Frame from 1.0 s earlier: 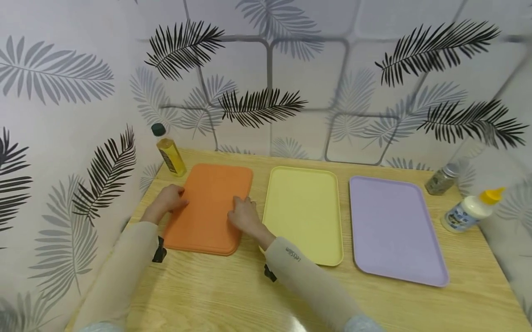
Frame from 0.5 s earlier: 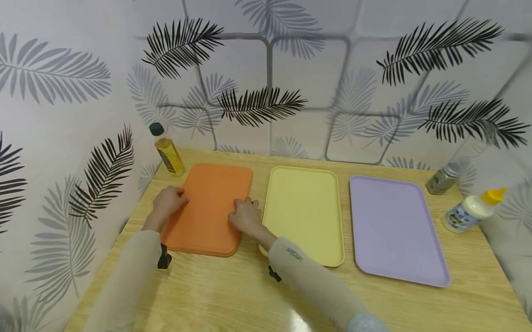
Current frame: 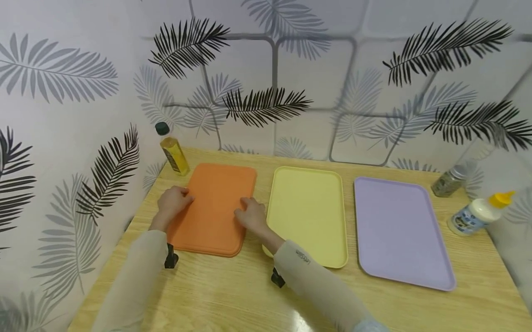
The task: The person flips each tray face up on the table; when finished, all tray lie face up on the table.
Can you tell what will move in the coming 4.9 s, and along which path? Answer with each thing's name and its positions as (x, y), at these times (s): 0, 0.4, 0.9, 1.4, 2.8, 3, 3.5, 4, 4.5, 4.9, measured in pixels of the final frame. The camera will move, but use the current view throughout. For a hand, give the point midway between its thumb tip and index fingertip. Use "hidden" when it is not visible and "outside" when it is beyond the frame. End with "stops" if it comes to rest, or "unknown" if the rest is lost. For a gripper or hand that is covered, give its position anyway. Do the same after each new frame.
left hand: (199, 191) (199, 191) (201, 191) (200, 193) (206, 238) (206, 240) (206, 241) (207, 240) (206, 239) (207, 236)
right hand: (243, 201) (245, 200) (249, 199) (249, 196) (254, 191) (253, 190) (251, 186) (248, 178) (240, 172) (235, 169)

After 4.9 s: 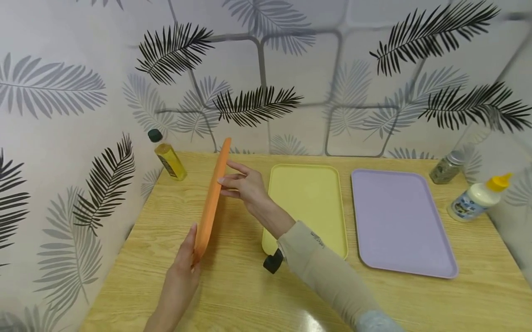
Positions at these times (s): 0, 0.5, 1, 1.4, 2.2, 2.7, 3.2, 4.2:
orange plastic tray: (212, 201) (213, 195) (212, 198) (208, 200) (205, 207) (206, 208) (208, 217) (214, 215)
left hand: (204, 238) (209, 230) (206, 227) (189, 223) (166, 223) (165, 218) (175, 208) (187, 208)
right hand: (228, 170) (225, 166) (222, 164) (236, 196) (244, 212) (249, 207) (253, 209) (254, 205)

